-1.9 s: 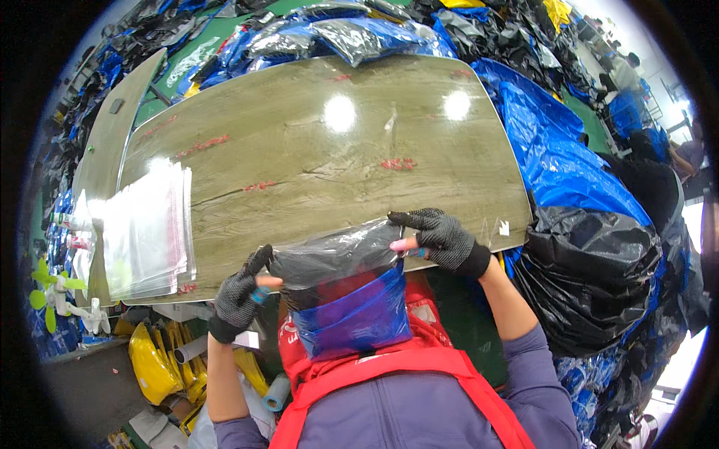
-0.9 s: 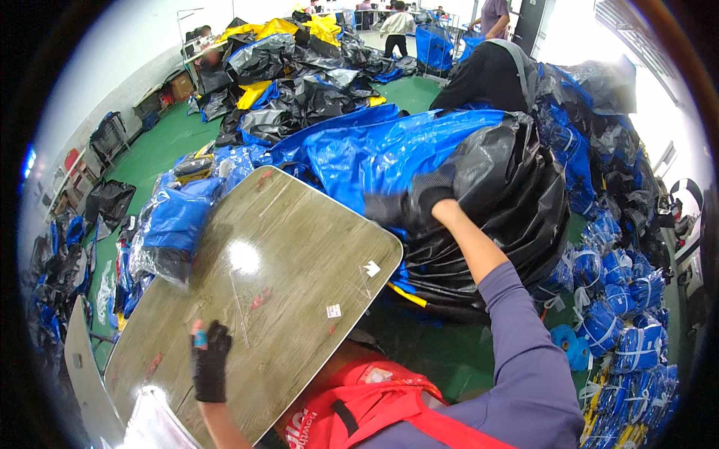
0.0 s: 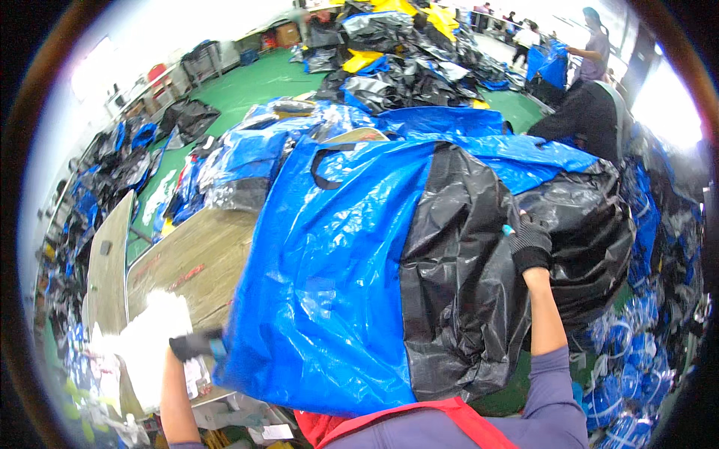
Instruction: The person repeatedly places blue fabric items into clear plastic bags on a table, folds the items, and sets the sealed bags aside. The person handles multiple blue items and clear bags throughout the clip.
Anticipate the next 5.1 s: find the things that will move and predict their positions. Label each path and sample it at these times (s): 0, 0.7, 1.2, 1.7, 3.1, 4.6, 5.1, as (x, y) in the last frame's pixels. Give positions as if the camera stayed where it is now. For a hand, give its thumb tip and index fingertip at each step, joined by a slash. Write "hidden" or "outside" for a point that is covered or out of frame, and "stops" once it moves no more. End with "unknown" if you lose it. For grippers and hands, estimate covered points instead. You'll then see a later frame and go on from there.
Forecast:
blue and black tarp bag: (376, 275) (291, 274) (292, 296) (298, 293) (301, 274) (323, 278) (324, 318)
left hand: (225, 345)/(232, 325) (174, 326)/(166, 328) (333, 284)/(324, 255) (408, 316)/(407, 283) (267, 264)/(262, 243) (368, 252)/(367, 227) (247, 295)/(238, 275)
right hand: (509, 226)/(525, 209) (434, 183)/(436, 178) (422, 219)/(431, 225) (357, 171)/(357, 161) (350, 188)/(358, 187) (357, 163)/(364, 137) (392, 255)/(366, 252)

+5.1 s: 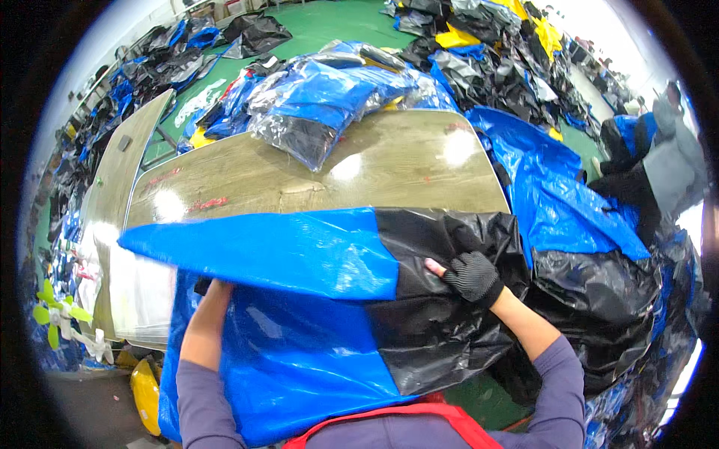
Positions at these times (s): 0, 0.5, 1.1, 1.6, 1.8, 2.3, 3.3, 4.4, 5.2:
blue and black tarp bag: (348, 309) (349, 307) (359, 264) (373, 267) (373, 256) (358, 261) (395, 274) (356, 292) (378, 287)
left hand: (265, 248)/(261, 222) (262, 291)/(263, 260) (356, 258)/(363, 221) (383, 283)/(403, 250) (421, 268)/(431, 243) (187, 334)/(188, 330) (412, 282)/(428, 254) (206, 303)/(197, 303) (433, 303)/(431, 260)
right hand: (448, 272)/(425, 259) (406, 261)/(401, 228) (452, 181)/(454, 152) (479, 333)/(466, 306) (450, 273)/(450, 257) (447, 249)/(465, 253) (455, 334)/(457, 311) (438, 235)/(455, 233) (492, 249)/(506, 232)

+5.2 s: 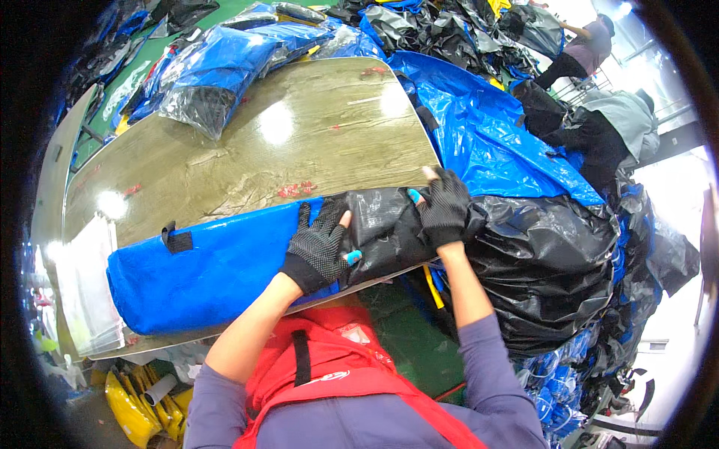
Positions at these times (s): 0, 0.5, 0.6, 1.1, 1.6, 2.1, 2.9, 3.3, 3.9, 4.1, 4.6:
blue and black tarp bag: (292, 249) (265, 264) (234, 274) (234, 277) (236, 276) (290, 242) (312, 260) (315, 191) (301, 212) (297, 219) (289, 234)
left hand: (354, 260)/(345, 213) (362, 263)/(359, 232) (344, 296)/(351, 267) (243, 285)/(233, 248) (156, 319)/(143, 314) (267, 237)/(254, 214) (308, 223)/(305, 191) (259, 260)/(258, 233) (131, 262)/(126, 265) (135, 254)/(130, 256) (157, 237)/(156, 236)
right hand: (416, 195)/(431, 176) (361, 259)/(370, 223) (308, 266)/(304, 224) (256, 276)/(267, 226) (225, 268)/(221, 235) (262, 297)/(254, 279) (341, 284)/(328, 217) (364, 199)/(372, 173) (210, 273)/(214, 247) (198, 290)/(200, 265) (309, 229)/(314, 215)

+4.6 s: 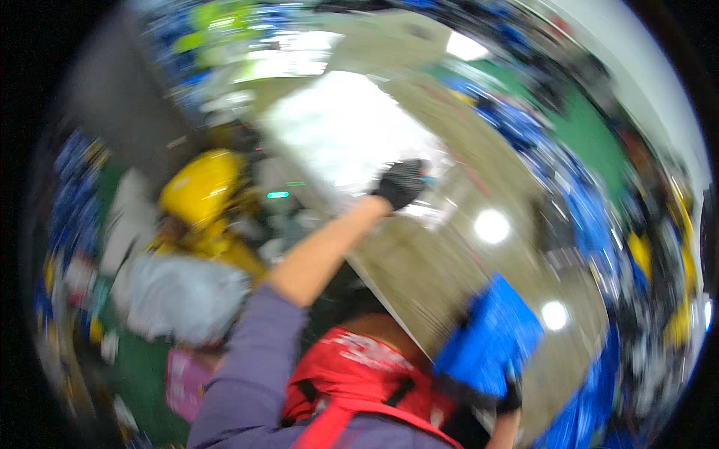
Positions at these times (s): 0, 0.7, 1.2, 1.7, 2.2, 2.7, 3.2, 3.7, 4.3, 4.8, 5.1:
blue and black tarp bag: (491, 340) (499, 366) (420, 358) (405, 368) (395, 364) (407, 377) (428, 387) (418, 385) (419, 390) (426, 399) (438, 395)
clear plastic bag with white label: (376, 152) (441, 260) (462, 252) (455, 268) (449, 289) (445, 319) (464, 346) (464, 353) (451, 371) (452, 360) (458, 374)
clear plastic bag with white label: hidden (433, 246) (467, 244) (458, 262) stops
left hand: (436, 212)/(432, 208) (455, 308)/(456, 301) (423, 297)/(423, 294) (415, 324)/(421, 319) (387, 297)/(374, 271) (393, 373)/(393, 344) (431, 331)/(417, 328) (381, 333)/(386, 327) (362, 399)/(361, 374) (396, 376)/(395, 364) (401, 409)/(416, 376)
right hand: (511, 359)/(509, 349) (529, 381)/(526, 362) (444, 380)/(457, 367) (466, 338)/(457, 337) (439, 357)/(447, 351) (417, 400)/(433, 376) (465, 405)/(461, 391) (429, 421)/(423, 408) (431, 426)/(440, 404) (459, 412)/(465, 393) (447, 426)/(454, 404)

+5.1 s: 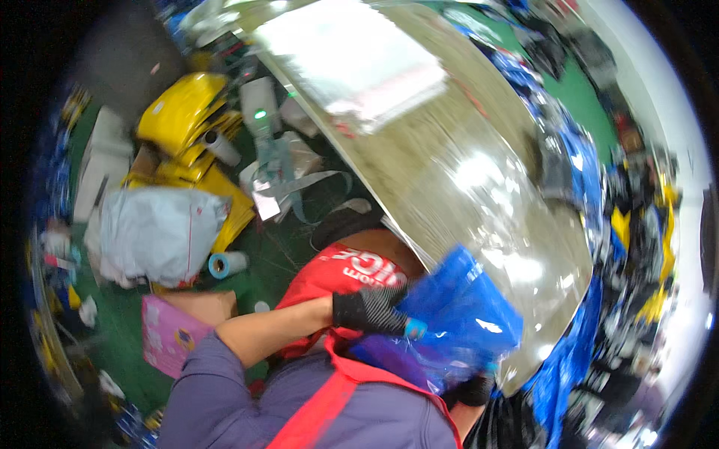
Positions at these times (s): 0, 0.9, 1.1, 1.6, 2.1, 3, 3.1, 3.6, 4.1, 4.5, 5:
blue and black tarp bag: (444, 326) (483, 320) (491, 317) (447, 311) (457, 291) (468, 304) (472, 298) (514, 325) (446, 301) (459, 306) (462, 302)
clear plastic bag with white label: (466, 303) (523, 274) (527, 278) (465, 302) (452, 295) (486, 282) (491, 276) (521, 317) (460, 283) (471, 292) (476, 286)
thin adhesive backing strip: hidden hidden hidden hidden hidden hidden hidden hidden hidden (517, 221) (628, 290)
left hand: (409, 337)/(422, 301) (352, 315)/(390, 272) (363, 312)/(394, 251) (361, 324)/(391, 292) (476, 233)/(490, 170) (554, 186)/(533, 192) (569, 182)/(549, 189) (585, 273)/(584, 240) (485, 213)/(482, 214) (515, 197)/(510, 207) (506, 184)/(500, 190)
right hand: (450, 362)/(455, 339) (477, 340)/(478, 336) (480, 336)/(480, 336) (466, 333)/(459, 337) (548, 288)/(541, 275) (570, 263)/(564, 255) (576, 256)/(569, 248) (590, 233)/(579, 216) (528, 277)/(526, 276) (520, 216)/(525, 211) (601, 262)/(600, 264)

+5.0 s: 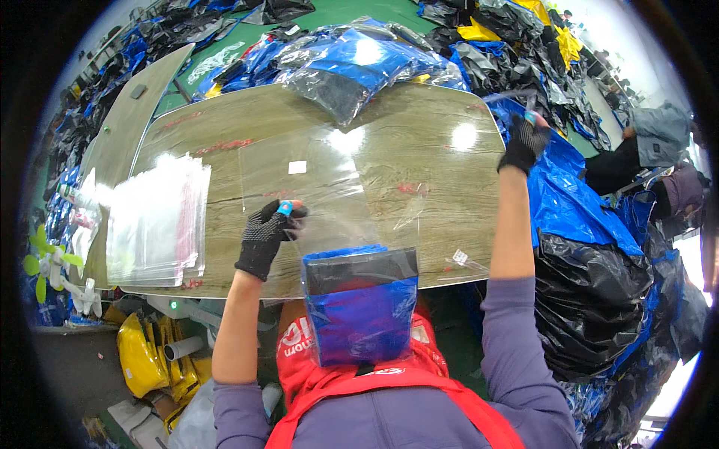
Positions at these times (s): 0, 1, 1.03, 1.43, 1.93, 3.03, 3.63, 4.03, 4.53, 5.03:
blue and black tarp bag: (362, 305) (371, 300) (364, 290) (384, 50) hidden hidden hidden hidden hidden hidden
clear plastic bag with white label: (359, 283) (370, 293) (363, 282) (384, 50) hidden hidden hidden hidden hidden hidden
blue and black tarp bag: (590, 247) (596, 252) (593, 254) (605, 255) (440, 221) (390, 222) (388, 207) (363, 218) (362, 205) (389, 222)
thin adhesive backing strip: (511, 97) (412, 186) (412, 186) (412, 186) hidden hidden hidden hidden hidden hidden
left hand: (287, 204)/(298, 203) (313, 279)/(293, 241) (306, 258)/(290, 223) (321, 127)/(338, 124) (228, 140)/(232, 134) (201, 214)/(204, 208) (204, 226)/(193, 228) (317, 315)/(329, 290) (390, 344)/(407, 321) (430, 246)/(437, 209)
right hand: (453, 117)/(456, 117) (514, 228)/(523, 216) (523, 227)/(532, 222) (582, 209)/(582, 210) (477, 301)/(477, 295) (499, 200)/(509, 202) (520, 176)/(522, 176) (499, 154)/(521, 141) (485, 132)/(495, 123) (496, 261)/(495, 266)

